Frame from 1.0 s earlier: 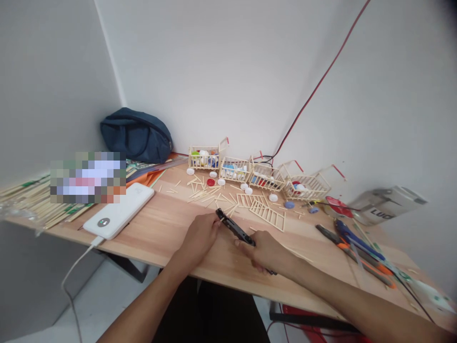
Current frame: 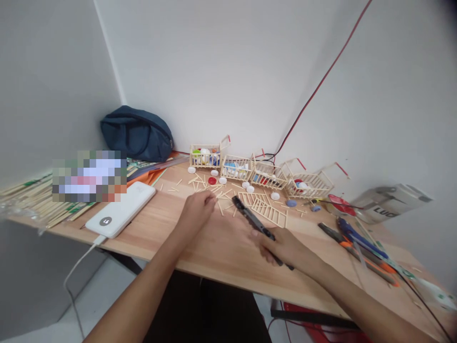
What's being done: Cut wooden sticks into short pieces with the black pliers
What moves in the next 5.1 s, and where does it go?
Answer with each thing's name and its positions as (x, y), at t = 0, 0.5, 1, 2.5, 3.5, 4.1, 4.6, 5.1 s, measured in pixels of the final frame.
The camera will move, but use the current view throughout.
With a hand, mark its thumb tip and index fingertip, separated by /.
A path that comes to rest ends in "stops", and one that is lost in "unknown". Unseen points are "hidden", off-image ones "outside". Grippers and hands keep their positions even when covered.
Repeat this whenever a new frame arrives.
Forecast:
black pliers: (253, 221) (268, 194) (279, 179) (282, 180) (289, 180) (289, 181) (264, 192) (263, 201)
thin wooden stick: (222, 195) (232, 198) (244, 201) (250, 200) (248, 197) (249, 197) (234, 199) (228, 189)
short wooden stick: hidden hidden (250, 197) (252, 199) (255, 195) (255, 196) (249, 217) (239, 225)
left hand: (217, 200)/(218, 206) (227, 188)/(227, 190) (256, 196)/(252, 200) (250, 200)/(247, 209) (241, 200)/(243, 201) (241, 200)/(242, 201) (226, 206)/(227, 211) (228, 196)/(225, 200)
right hand: (254, 230)/(265, 252) (263, 200)/(257, 217) (264, 189)/(263, 195) (263, 193)/(263, 197) (268, 190)/(268, 194) (268, 190)/(267, 193) (256, 205)/(260, 213) (263, 215)/(263, 212)

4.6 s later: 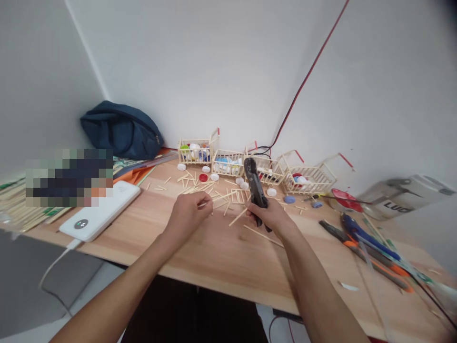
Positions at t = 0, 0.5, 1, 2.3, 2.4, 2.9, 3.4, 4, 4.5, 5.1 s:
black pliers: (256, 189) (252, 199) (251, 218) (244, 227) (244, 227) (246, 227) (248, 224) (247, 226) (242, 226) (242, 226)
thin wooden stick: (221, 197) (211, 187) (223, 192) (221, 195) (222, 195) (218, 196) (227, 196) (229, 203) (226, 205) (229, 207)
short wooden stick: (239, 216) (227, 227) stops
left hand: (211, 205)/(213, 210) (210, 195)/(210, 199) (222, 199)/(222, 202) (219, 201)/(218, 208) (219, 202)/(219, 208) (218, 201)/(219, 208) (223, 204)/(222, 209) (226, 209)/(225, 208) (227, 210)/(226, 211) (226, 213)/(223, 213)
right hand: (246, 203)/(251, 212) (250, 214)/(253, 211) (254, 235)/(256, 227) (246, 246)/(251, 235) (246, 246)/(251, 234) (248, 243)/(253, 231) (247, 239)/(253, 229) (248, 245)/(255, 234) (245, 245)/(251, 227) (242, 245)/(248, 227)

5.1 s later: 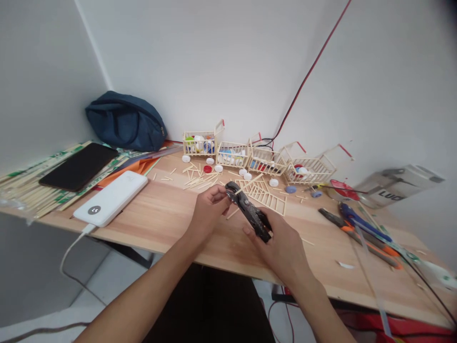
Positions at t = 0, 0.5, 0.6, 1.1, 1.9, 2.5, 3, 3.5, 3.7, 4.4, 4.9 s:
black pliers: (248, 211) (249, 211) (249, 211) (249, 215) (250, 216) (234, 224) (233, 223) (234, 224) (234, 223) (302, 185) (329, 181)
thin wooden stick: (237, 192) (241, 194) (241, 195) (243, 195) (240, 202) (224, 208) (224, 206) (225, 208) (225, 208) hidden hidden
left hand: (235, 197)/(231, 198) (236, 200)/(233, 202) (235, 200)/(234, 202) (235, 201)/(234, 207) (233, 204)/(234, 212) (214, 216)/(216, 223) (213, 215)/(215, 222) (215, 217)/(218, 223) (215, 217)/(219, 222) (174, 168)/(179, 169) (238, 206)/(236, 206)
right hand: (249, 227)/(254, 212) (250, 230)/(254, 215) (250, 229)/(253, 215) (246, 233)/(249, 225) (250, 230)/(254, 241) (234, 236)/(244, 253) (233, 236)/(243, 252) (235, 235)/(245, 252) (235, 233)/(246, 250) (308, 191)/(282, 200) (333, 188)/(303, 192)

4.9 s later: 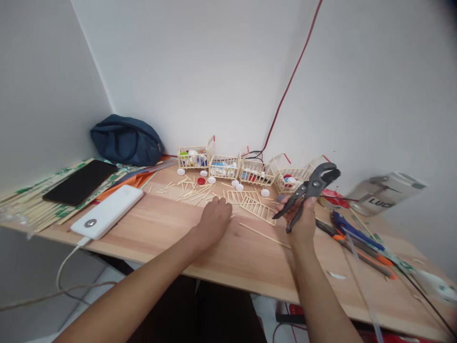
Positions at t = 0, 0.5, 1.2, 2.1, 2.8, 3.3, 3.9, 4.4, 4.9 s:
black pliers: (308, 191) (314, 193) (302, 193) (279, 199) (263, 197) (274, 195) (280, 194) (275, 195) (254, 202)
short wooden stick: (223, 221) (223, 221) (223, 221) (223, 221) (242, 223) (249, 218) (249, 216) (247, 216) (239, 220)
long wooden stick: (264, 235) (264, 235) (241, 208) (237, 242) (230, 249) (234, 241) (236, 230) (235, 228) (214, 210)
left hand: (229, 217)/(227, 217) (247, 226)/(248, 228) (214, 226)/(219, 231) (216, 217)/(219, 221) (246, 224)/(240, 224) (245, 228)/(243, 235) (244, 227)/(238, 229) (239, 227)/(235, 229) (212, 214)/(210, 216)
right hand: (312, 198)/(287, 202) (319, 199)/(291, 201) (285, 200)/(276, 198) (262, 210)/(262, 211) (249, 212)/(246, 211) (257, 207)/(258, 212) (259, 208)/(258, 207) (258, 208)/(256, 209) (247, 208)/(249, 217)

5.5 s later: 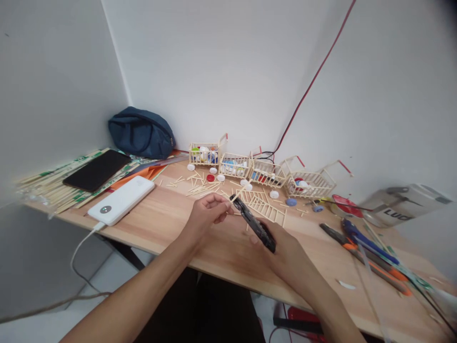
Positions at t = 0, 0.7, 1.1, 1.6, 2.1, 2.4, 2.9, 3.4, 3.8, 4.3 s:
black pliers: (253, 223) (246, 224) (246, 225) (248, 225) (249, 226) (250, 224) (247, 221) (237, 214) (236, 211) (232, 215)
long wooden stick: (233, 200) (242, 203) (242, 204) (243, 205) (244, 206) (245, 206) (242, 205) (231, 199) (228, 197) (225, 204)
left hand: (231, 203)/(227, 206) (235, 211)/(228, 212) (234, 213)/(229, 215) (236, 211)/(235, 216) (234, 214)/(237, 218) (235, 211)/(239, 217) (232, 209)/(238, 212) (223, 205)/(226, 208) (220, 203)/(222, 208) (219, 209)/(220, 212)
right hand: (254, 237)/(251, 225) (248, 240)/(248, 224) (247, 241)/(251, 238) (246, 240)/(251, 247) (246, 238)/(250, 250) (246, 238)/(250, 248) (243, 234)/(249, 247) (235, 226)/(242, 241) (235, 223)/(245, 235) (231, 225)/(244, 241)

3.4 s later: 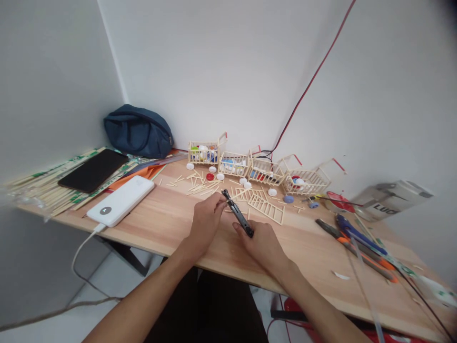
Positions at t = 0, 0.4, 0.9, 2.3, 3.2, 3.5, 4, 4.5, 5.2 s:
black pliers: (238, 212) (237, 209) (233, 213) (238, 211) (270, 184) (268, 175) (269, 177) (274, 177) (281, 177)
long wooden stick: (232, 198) (229, 196) (226, 202) (231, 197) (228, 202) (242, 198) (241, 201) (247, 203) (250, 198)
left hand: (225, 204)/(227, 207) (222, 202)/(224, 207) (220, 208)/(221, 211) (224, 206)/(226, 211) (240, 196)/(240, 199) (256, 189)/(253, 198) (253, 195)/(253, 205) (251, 195)/(254, 205) (251, 199)/(251, 207)
right hand: (237, 224)/(243, 238) (237, 221)/(246, 233) (233, 223)/(245, 239) (239, 222)/(248, 234) (255, 195)/(249, 197) (253, 189)/(252, 192) (253, 188)/(253, 189) (260, 187)/(259, 191) (264, 187)/(263, 189)

